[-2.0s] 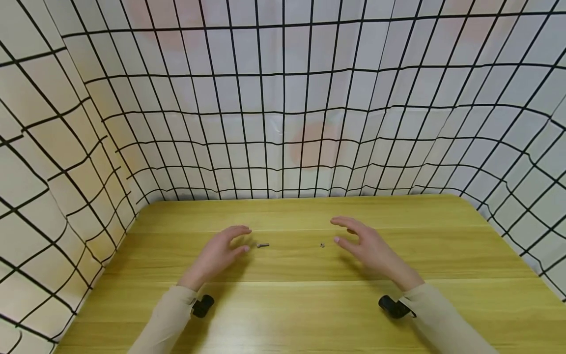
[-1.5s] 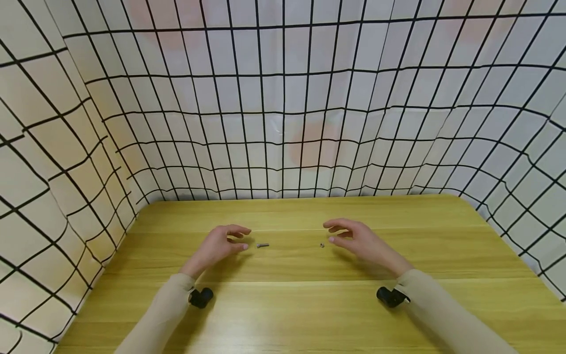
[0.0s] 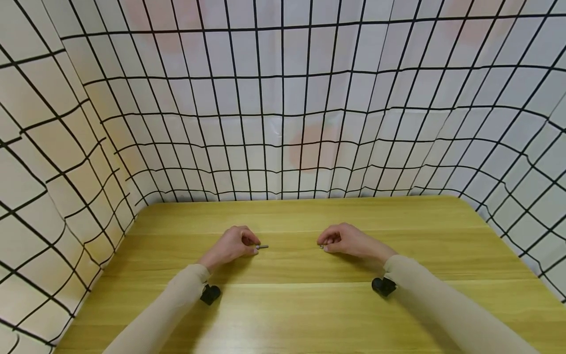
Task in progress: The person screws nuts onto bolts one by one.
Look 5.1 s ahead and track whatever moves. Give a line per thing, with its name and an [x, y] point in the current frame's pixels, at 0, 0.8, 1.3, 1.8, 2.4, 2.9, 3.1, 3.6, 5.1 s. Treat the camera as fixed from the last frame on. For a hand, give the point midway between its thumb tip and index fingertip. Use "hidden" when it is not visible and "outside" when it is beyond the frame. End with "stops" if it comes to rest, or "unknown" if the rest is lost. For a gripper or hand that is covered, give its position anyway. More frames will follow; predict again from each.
small metal bolt: [263, 247] [263, 247] [263, 245] [264, 240] [266, 233] [268, 231] [268, 231] [269, 228] [266, 222]
small metal nut: [322, 246] [322, 246] [322, 246] [321, 246] [321, 240] [321, 232] [321, 230] [318, 230] [306, 223]
left hand: [272, 246] [271, 246] [271, 244] [271, 239] [273, 233] [274, 231] [275, 232] [275, 229] [273, 222]

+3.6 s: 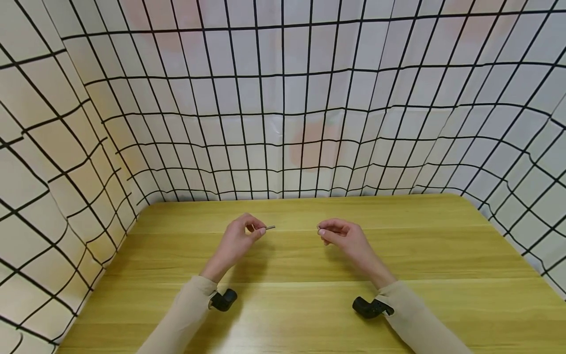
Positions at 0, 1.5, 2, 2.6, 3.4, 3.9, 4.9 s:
small metal bolt: [270, 227] [267, 221] [270, 219] [278, 221] [283, 222] stops
small metal nut: [319, 229] [307, 222] [301, 218] [292, 220] stops
left hand: [276, 228] [274, 222] [278, 220] [284, 222] [289, 221] stops
right hand: [329, 228] [318, 222] [311, 220] [302, 220] stops

